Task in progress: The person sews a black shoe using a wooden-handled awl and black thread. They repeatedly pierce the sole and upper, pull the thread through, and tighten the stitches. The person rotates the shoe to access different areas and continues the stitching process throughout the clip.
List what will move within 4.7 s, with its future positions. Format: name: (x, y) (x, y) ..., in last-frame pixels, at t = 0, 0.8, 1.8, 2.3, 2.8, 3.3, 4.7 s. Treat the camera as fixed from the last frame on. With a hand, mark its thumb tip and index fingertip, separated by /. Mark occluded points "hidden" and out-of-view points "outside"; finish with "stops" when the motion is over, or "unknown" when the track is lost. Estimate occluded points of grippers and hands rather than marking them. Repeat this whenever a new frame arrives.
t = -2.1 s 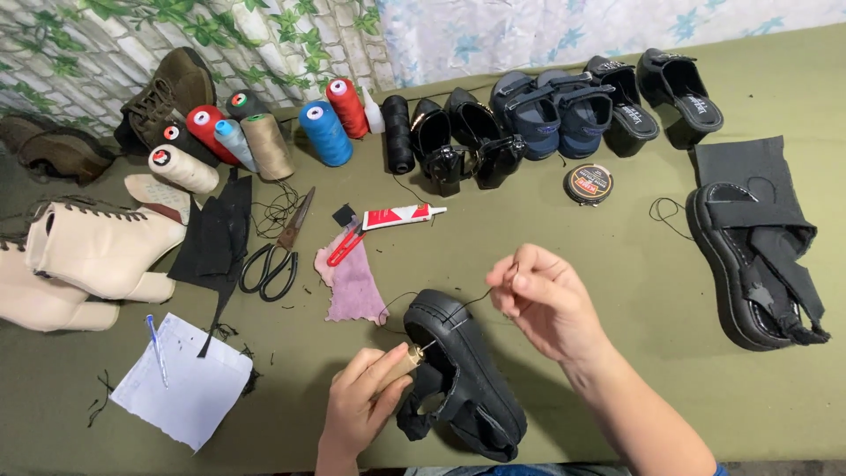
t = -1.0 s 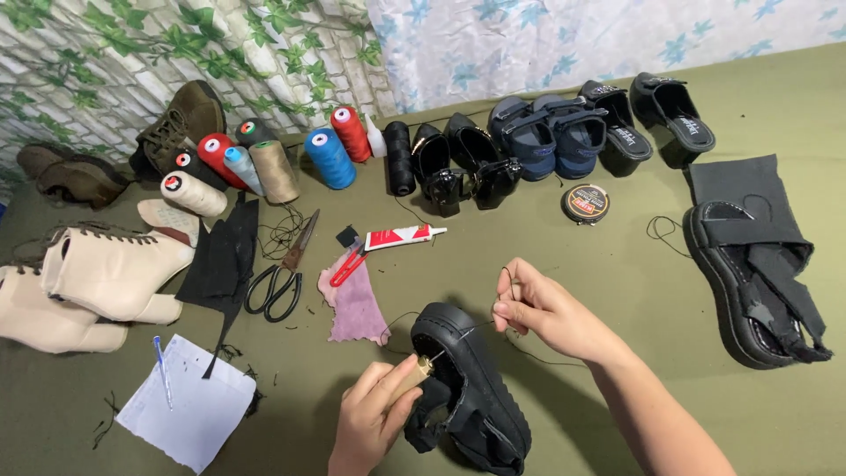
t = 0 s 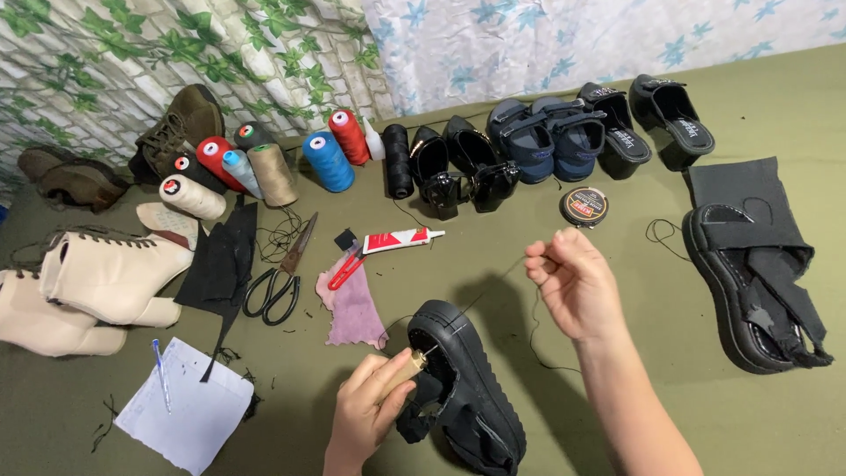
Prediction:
black platform sandal: (464, 387) (463, 386) (470, 384) (477, 379) (485, 360) (467, 332) (460, 322)
wooden-handled awl: (410, 368) (413, 365) (410, 367) (419, 369) (434, 355) (430, 340) (431, 336)
black sewing thread: (516, 268) (472, 301) (474, 294) (477, 293) (480, 273) (473, 264) (399, 325)
left hand: (408, 384)/(405, 352) (411, 381)/(410, 351) (407, 383)/(404, 353) (417, 384)/(415, 352) (428, 367)/(429, 338) (431, 354)/(426, 325) (424, 353)/(431, 329)
right hand: (552, 240)/(555, 251) (476, 323)/(470, 320) (475, 337)/(467, 328) (485, 323)/(473, 325) (496, 303)/(480, 300) (482, 289)/(466, 279) (456, 305)/(458, 269)

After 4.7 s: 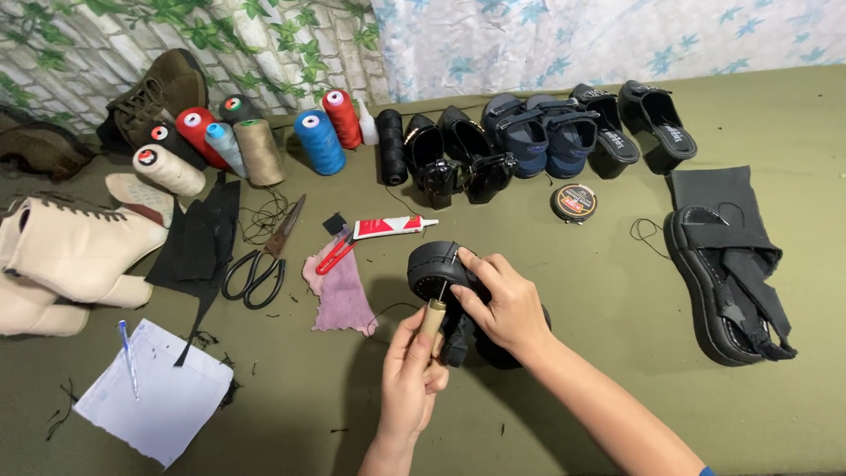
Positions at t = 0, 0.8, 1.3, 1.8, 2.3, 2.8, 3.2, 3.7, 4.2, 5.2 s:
black platform sandal: (463, 304) (462, 306) (462, 308) (464, 305) (467, 302) (497, 287) (505, 293) (504, 293) (502, 292) (497, 292)
wooden-handled awl: (432, 319) (424, 328) (423, 333) (423, 332) (425, 327) (438, 331) (456, 337) (448, 348) (434, 337) (296, 400)
black sewing thread: (397, 305) (397, 305) (397, 305) (397, 305) (397, 305) (411, 306) (421, 306) (419, 308) (413, 306) (360, 350)
left hand: (425, 335)/(432, 311) (411, 340)/(427, 321) (410, 347)/(423, 324) (414, 346)/(422, 324) (423, 344)/(419, 318) (443, 348)/(431, 322) (455, 354)/(450, 327) (447, 366)/(441, 339) (434, 355)/(428, 328) (291, 383)/(299, 404)
right hand: (459, 287)/(463, 251) (452, 289)/(457, 253) (450, 291)/(455, 255) (452, 290)/(458, 253) (458, 281)/(465, 246) (499, 257)/(508, 225) (512, 272)/(521, 238) (508, 273)/(519, 240) (505, 276)/(516, 241) (500, 277)/(510, 241)

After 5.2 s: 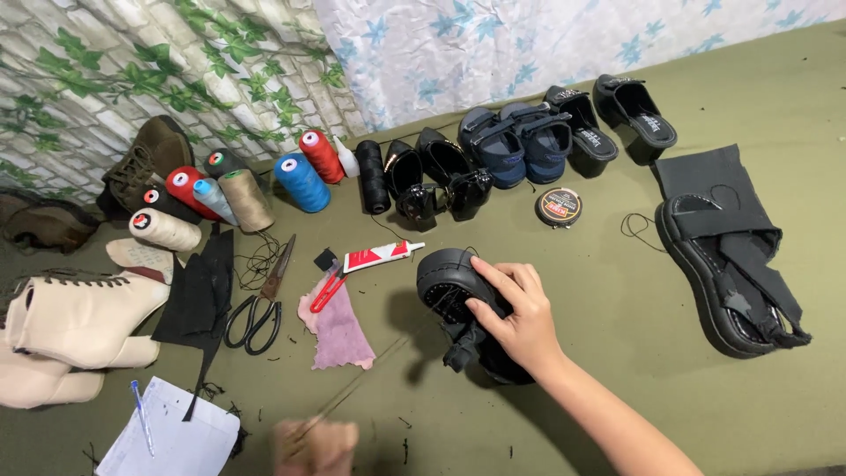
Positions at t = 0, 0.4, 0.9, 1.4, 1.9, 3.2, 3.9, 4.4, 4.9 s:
black platform sandal: (471, 315) (477, 318) (489, 387) (504, 384) (512, 345) (487, 358) (488, 365) (483, 362) (488, 358)
wooden-handled awl: (293, 443) (207, 447) (420, 318) (456, 335) (478, 350) (502, 383) (504, 390) (498, 384) (481, 391)
black sewing thread: (354, 383) (402, 314) (431, 299) (534, 336) (534, 310) (506, 319) (538, 345) (580, 368) (624, 367)
left hand: (287, 426)/(296, 447) (223, 455)/(233, 447) (451, 334)/(442, 329) (482, 346)/(470, 345) (515, 357)/(482, 350) (487, 380)/(489, 385) (489, 382)/(489, 391) (488, 372)/(485, 388) (472, 369)/(484, 387)
right hand: (472, 299)/(476, 262) (474, 301)/(506, 245) (506, 357)/(524, 313) (556, 350)/(547, 361) (552, 338)/(543, 355) (536, 320)/(532, 336) (603, 335)/(612, 358) (695, 358)/(700, 383) (756, 353)/(733, 363)

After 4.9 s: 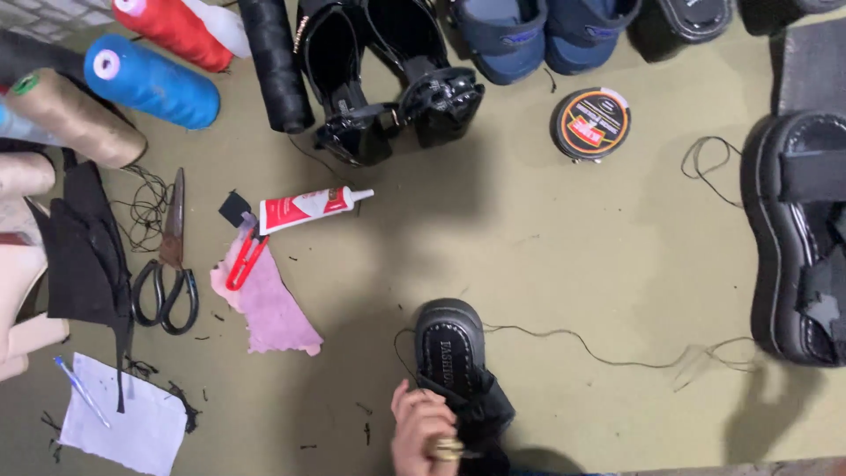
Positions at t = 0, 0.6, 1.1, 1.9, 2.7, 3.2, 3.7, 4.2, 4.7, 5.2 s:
black platform sandal: (459, 383) (472, 394) (468, 387) (465, 381) (461, 372) (458, 378) (420, 402) (414, 426) (438, 421) (448, 419)
wooden-handled awl: (446, 450) (435, 343) (438, 363) (435, 359) (409, 360) (377, 347) (211, 418) (175, 468) (346, 411) (392, 372)
black sewing thread: (608, 360) (608, 360) (608, 360) (608, 360) (630, 364) (628, 360) (537, 318) (527, 341) (557, 334) (557, 334)
left hand: (435, 417)/(450, 437) (444, 355)/(432, 339) (441, 361)/(442, 338) (453, 362)/(448, 372) (440, 352)/(439, 364) (410, 362)/(407, 371) (241, 423)/(249, 435) outside/(190, 467) (367, 422)/(342, 386) (435, 382)/(413, 371)
right hand: (831, 420)/(788, 416) (508, 348)/(491, 330) (480, 387)/(494, 336) (473, 384)/(488, 336) (483, 380)/(490, 331) (501, 384)/(489, 335) (718, 383)/(715, 364) (416, 372)/(404, 345) outside/(429, 409) outside/(453, 460)

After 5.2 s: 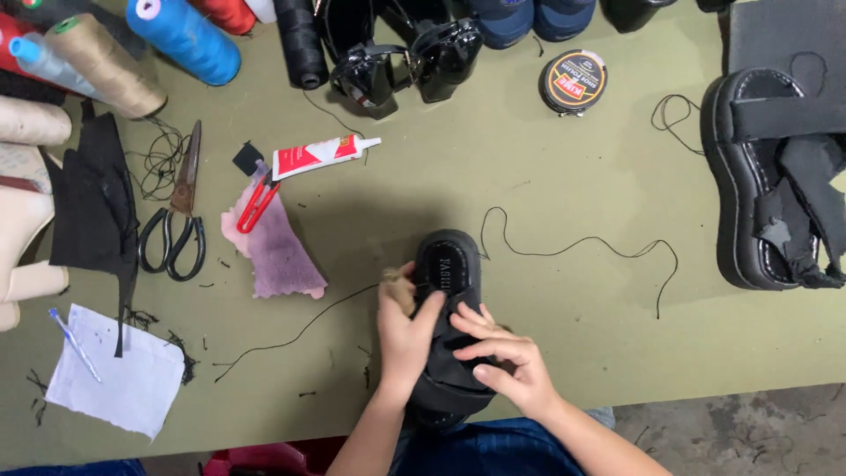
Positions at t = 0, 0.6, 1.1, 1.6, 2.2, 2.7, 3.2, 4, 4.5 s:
black platform sandal: (449, 331) (451, 353) (463, 366) (451, 369) (461, 356) (454, 335) (454, 327) (455, 308) (456, 308)
wooden-handled awl: (398, 287) (358, 339) (383, 322) (373, 330) (320, 341) (342, 322) (397, 318) (397, 324) (399, 334)
left hand: (438, 295)/(418, 288) (402, 331)/(383, 336) (420, 333)/(408, 327) (407, 336)/(398, 333) (328, 349)/(339, 347) (357, 329)/(338, 340) (404, 322)/(371, 338) (405, 327)/(368, 341) (409, 340)/(373, 346)
right hand: (472, 368)/(455, 355) (467, 354)/(463, 301) (446, 383)/(482, 337) (431, 385)/(497, 306) (456, 345)/(495, 272) (436, 379)/(437, 310) (421, 387)/(422, 312) (430, 339)/(425, 294) (441, 318)/(423, 293)

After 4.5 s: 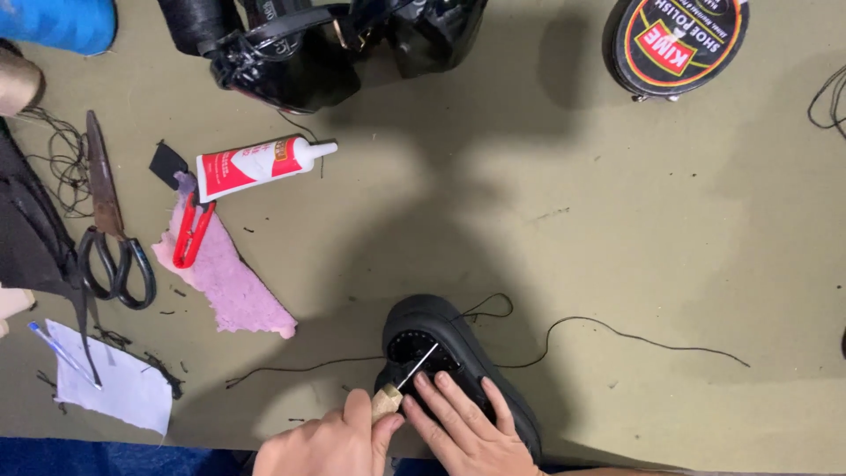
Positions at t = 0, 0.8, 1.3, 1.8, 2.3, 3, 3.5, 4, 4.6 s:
black platform sandal: (455, 383) (461, 374) (462, 374) (461, 375) (465, 386) outside outside (437, 469) (442, 466)
wooden-handled awl: (385, 403) (381, 405) (394, 398) (401, 388) (393, 387) outside (361, 439) (356, 418) (360, 411)
black sewing thread: (555, 323) (555, 323) (555, 323) (555, 323) (555, 323) (555, 323) (555, 323) (523, 357) (504, 354)
left hand: (397, 413)/(353, 422) (391, 409)/(364, 423) (404, 400)/(364, 415) (412, 395)/(372, 412) (402, 406)/(363, 416) outside (364, 447)/(330, 452) (364, 422)/(324, 431) (370, 414)/(329, 426)
right hand: (427, 438)/(405, 393) (437, 422)/(414, 398) (433, 421)/(417, 402) (436, 428)/(415, 403) (529, 442)/(498, 425) outside/(429, 464) outside/(514, 417) (536, 393)/(550, 402) (558, 438)/(561, 428)

